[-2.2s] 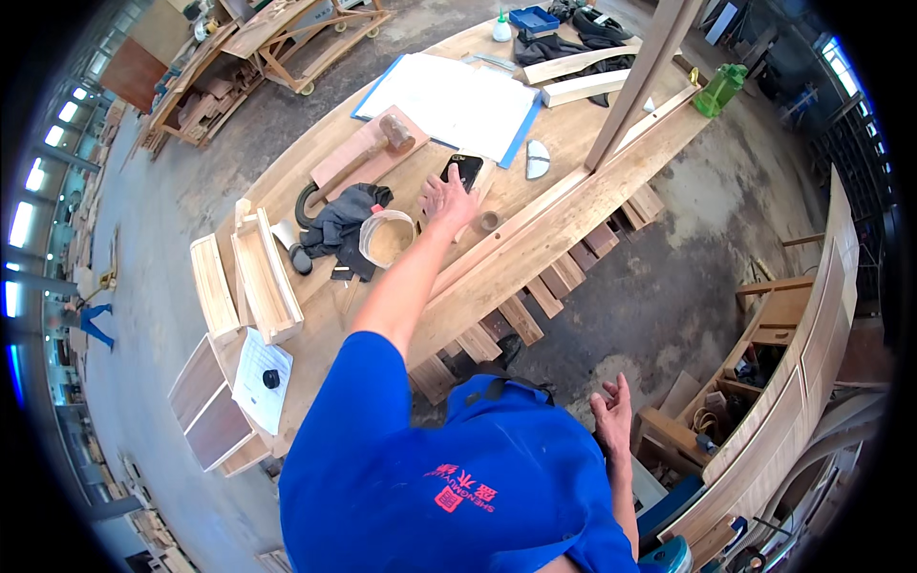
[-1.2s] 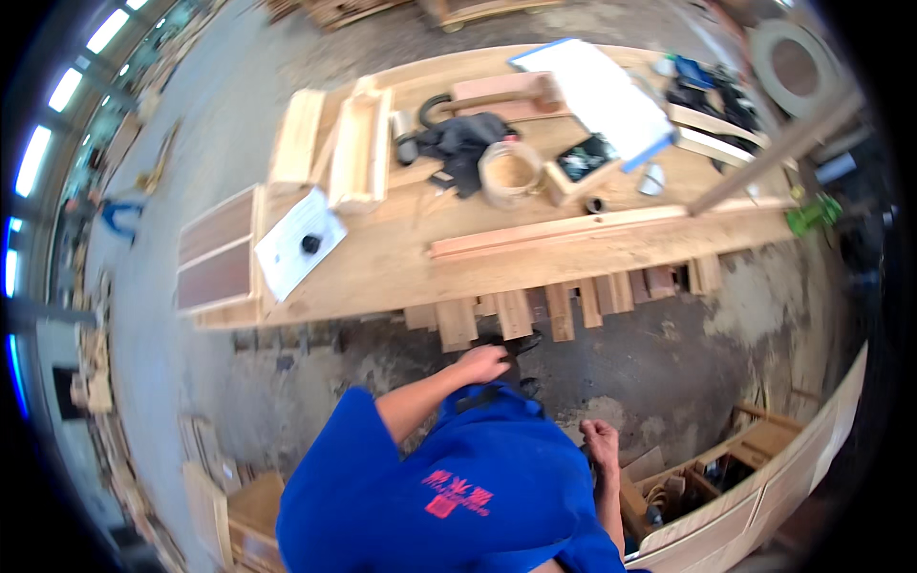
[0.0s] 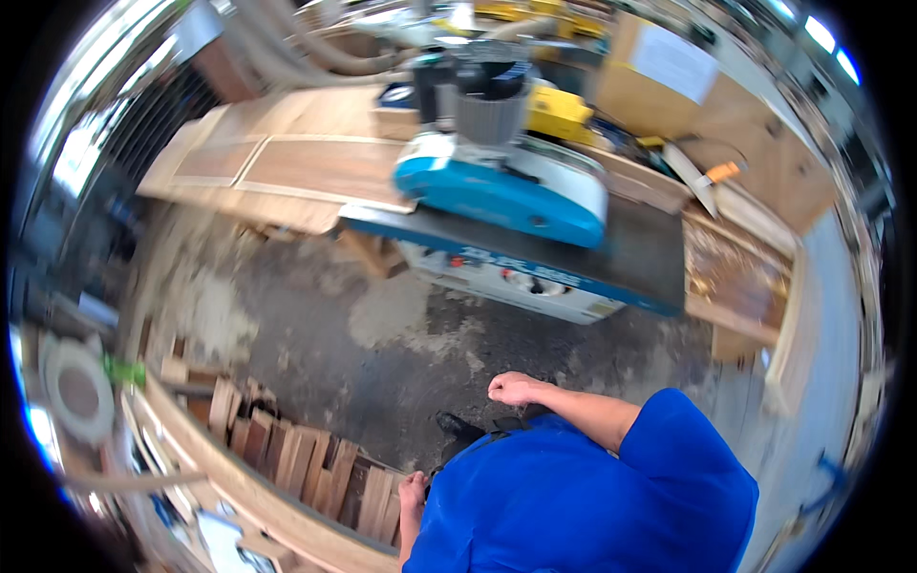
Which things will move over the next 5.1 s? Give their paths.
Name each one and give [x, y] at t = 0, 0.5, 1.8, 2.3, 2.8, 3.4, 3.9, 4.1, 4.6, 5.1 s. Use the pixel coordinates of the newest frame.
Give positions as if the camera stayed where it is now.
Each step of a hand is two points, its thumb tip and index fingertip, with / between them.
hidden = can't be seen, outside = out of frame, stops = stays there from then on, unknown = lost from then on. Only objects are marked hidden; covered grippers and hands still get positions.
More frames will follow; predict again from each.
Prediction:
small pale rectangular wooden board: [691, 176] [691, 176] [691, 176] [691, 176] [687, 178] [683, 197] [681, 205] stops
left hand: [419, 470]/[420, 472] [506, 355]/[503, 361] [658, 182]/[654, 178] [646, 176]/[641, 179] stops
right hand: [492, 395]/[492, 393] [633, 373]/[630, 374] [685, 247]/[681, 252] [695, 213]/[687, 218] [701, 197]/[691, 197] [695, 218]/[684, 219] [739, 229]/[734, 206] [737, 231]/[735, 208] [733, 229]/[730, 209] [742, 207]/[741, 199]

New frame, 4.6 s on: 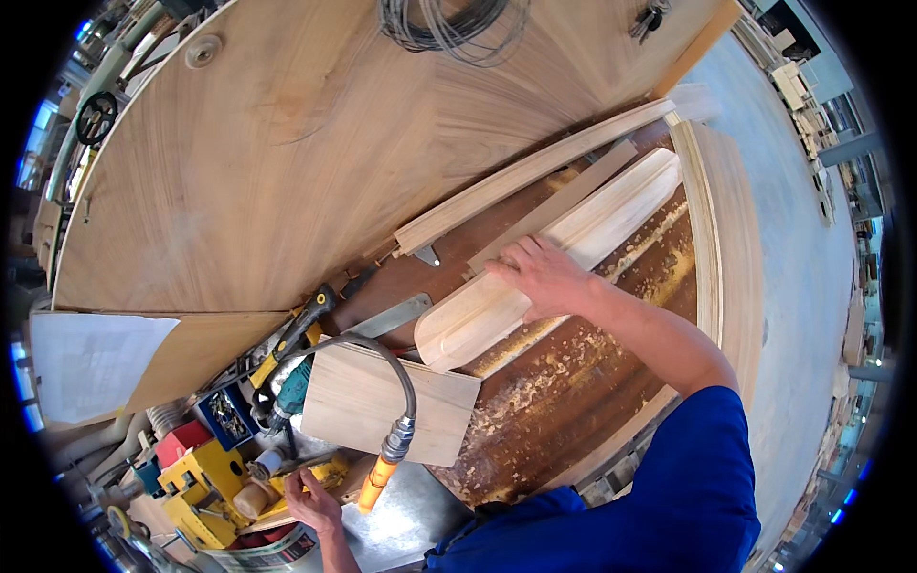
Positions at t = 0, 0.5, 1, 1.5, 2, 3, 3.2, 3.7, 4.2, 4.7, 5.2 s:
long narrow wooden rail: [533, 169] [530, 182] [544, 194] stops
black marker pen: hidden hidden hidden [519, 161] [284, 272] [178, 262] [177, 258] [183, 254] [183, 247] [189, 238] [172, 256]
right hand: [524, 310]/[494, 267] [523, 204]/[509, 183] [524, 175]/[525, 172] [515, 170]/[523, 160] [310, 262]/[279, 245] [154, 240]/[131, 242] [153, 234]/[130, 239] [157, 227]/[132, 232] [154, 225]/[135, 224] [156, 222]/[137, 219] [145, 238]/[125, 236]

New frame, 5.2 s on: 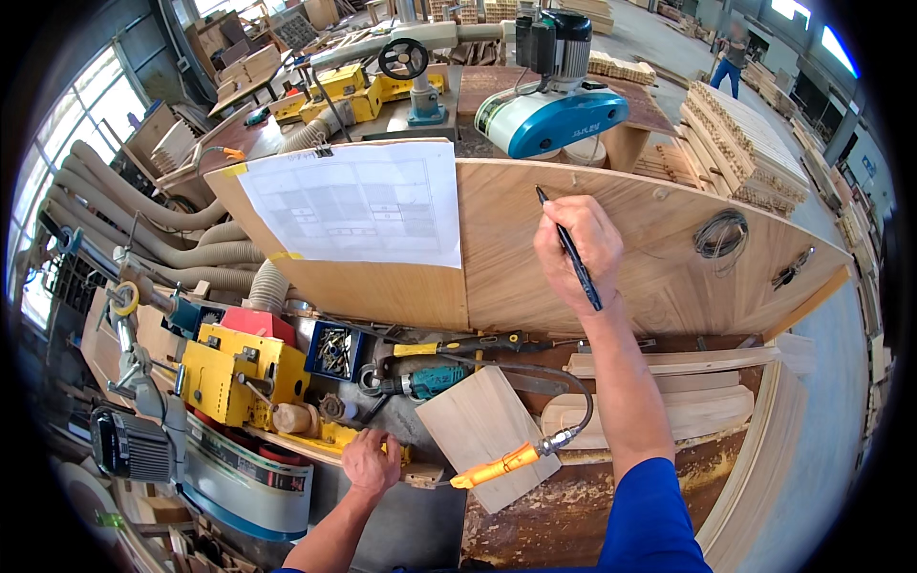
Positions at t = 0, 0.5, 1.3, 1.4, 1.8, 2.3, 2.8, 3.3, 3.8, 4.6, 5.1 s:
black marker pen: [569, 248] [569, 248] [582, 253] [578, 251] [586, 250] [589, 248] [639, 339] [623, 401] [617, 384] hidden hidden
large brown wood veneer panel: [759, 460] [759, 460] [759, 460] [759, 460] [759, 460] [759, 460] [759, 460] [759, 460] [759, 460] [743, 507] [731, 494]
left hand: [391, 438]/[387, 440] [391, 438]/[387, 439] [392, 438]/[387, 440] [392, 438]/[387, 440] [391, 438]/[388, 441] [391, 437]/[387, 440] [391, 436]/[386, 442] [387, 430]/[381, 435] [382, 427]/[378, 429] [418, 502]/[418, 495] outside
right hand: [547, 220]/[554, 211] [550, 219]/[557, 209] [560, 222]/[567, 214] [559, 220]/[566, 212] [564, 218]/[571, 211] [568, 215]/[576, 208] [622, 321]/[624, 318] [621, 401]/[628, 382] [617, 396]/[629, 380] outside outside

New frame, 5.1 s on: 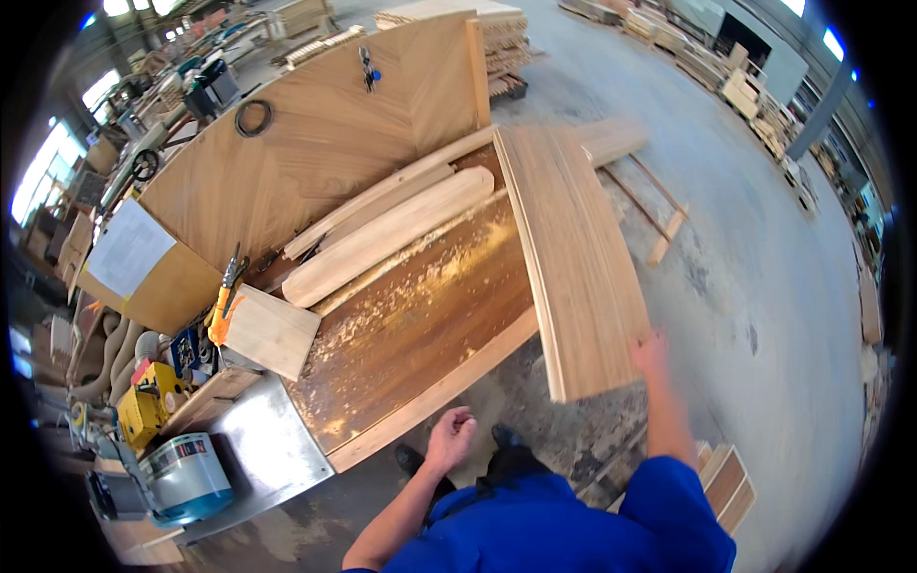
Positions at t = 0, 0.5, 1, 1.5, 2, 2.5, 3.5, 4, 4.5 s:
large brown wood veneer panel: [576, 255] [577, 251] [569, 259] [500, 391] [355, 537] [334, 557] [290, 523] [284, 523] [299, 523]
left hand: [472, 421]/[466, 409] [536, 360]/[523, 360] [461, 388]/[444, 380] [446, 519]/[430, 495] outside outside outside outside outside
right hand: [634, 341]/[647, 332] [612, 350]/[619, 346] [562, 342]/[556, 340] [555, 335]/[541, 328] [424, 490]/[410, 471] [374, 516]/[382, 507] [323, 478]/[286, 456] [303, 489]/[270, 468] [301, 380]/[289, 348]

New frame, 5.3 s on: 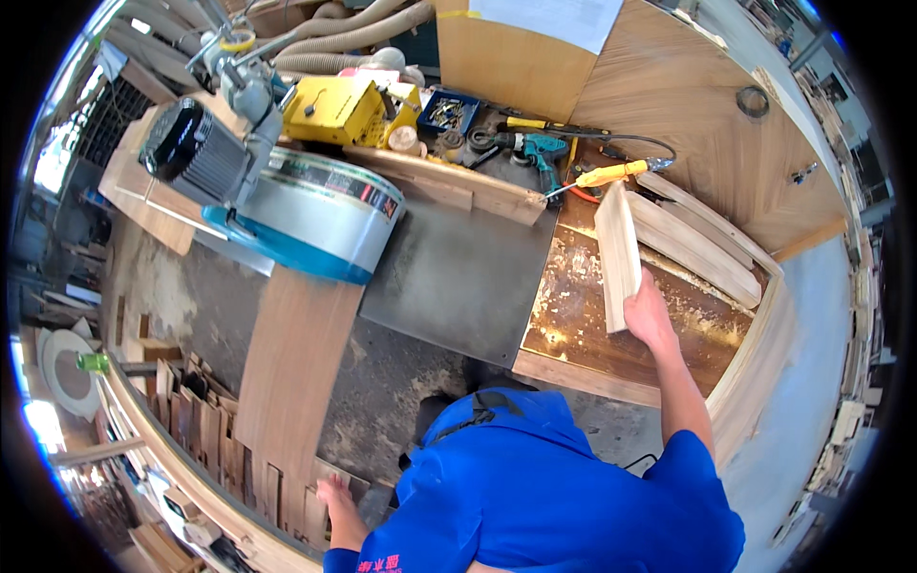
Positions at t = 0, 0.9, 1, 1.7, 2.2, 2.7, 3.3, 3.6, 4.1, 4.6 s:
small pale rectangular wooden board: [618, 258] [361, 457] [358, 460] [318, 512] [318, 512] hidden hidden hidden hidden hidden
large brown wood veneer panel: [298, 351] [261, 359] [261, 359] [261, 359] [261, 359] [209, 299] [202, 289] [220, 307] [250, 312] [341, 322]
left hand: [315, 478]/[328, 472] [398, 470]/[406, 456] [394, 471]/[398, 458] [370, 495]/[375, 492] [266, 441]/[276, 430] [212, 394]/[215, 395] [215, 394]/[218, 395] [269, 416]/[278, 418] [257, 378]/[252, 375] [388, 397]/[393, 400]
right hand: [634, 294]/[634, 271] [403, 428]/[400, 422] [397, 432]/[399, 425] [420, 439]/[428, 428] [409, 424]/[417, 415] [443, 387]/[449, 382] [376, 397]/[385, 392] [298, 401]/[312, 397] [333, 373]/[341, 374] [450, 383]/[454, 380]

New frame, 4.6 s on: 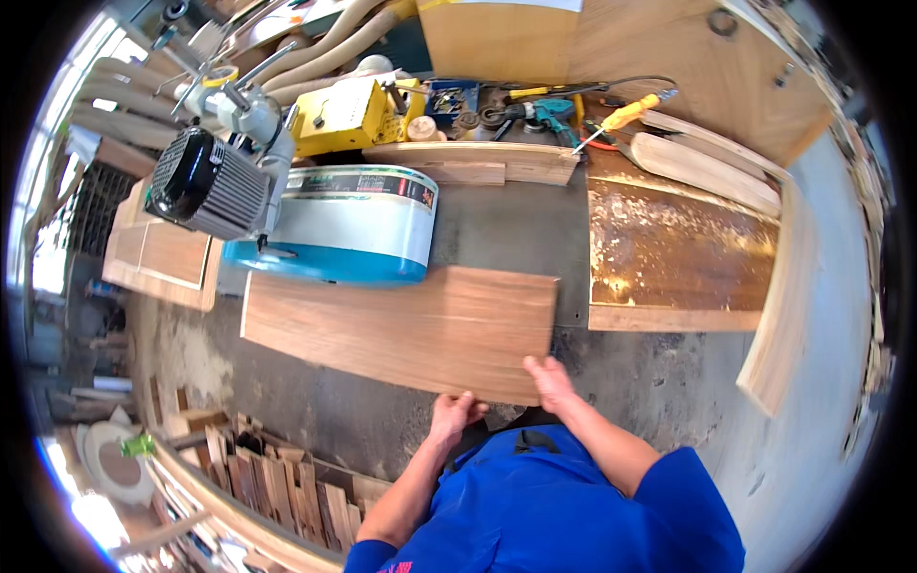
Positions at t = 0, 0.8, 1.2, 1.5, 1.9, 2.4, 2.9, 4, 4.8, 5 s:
large brown wood veneer panel: [404, 327] [623, 325] [624, 319] [602, 301] [582, 266] [559, 265] [552, 254] [503, 248] [470, 225] [455, 227]
left hand: [471, 391]/[475, 394] [504, 231]/[468, 243] [465, 225]/[461, 231] [555, 359]/[553, 311] [536, 319]/[534, 277] unknown
right hand: [529, 360]/[530, 358] [781, 361]/[772, 365] [781, 358]/[772, 363] [754, 329]/[747, 337] [722, 288]/[725, 302] [706, 280]/[716, 286] [659, 322]/[660, 280] [592, 317]/[595, 275] [562, 309]/[560, 274] [563, 306]/[558, 278]

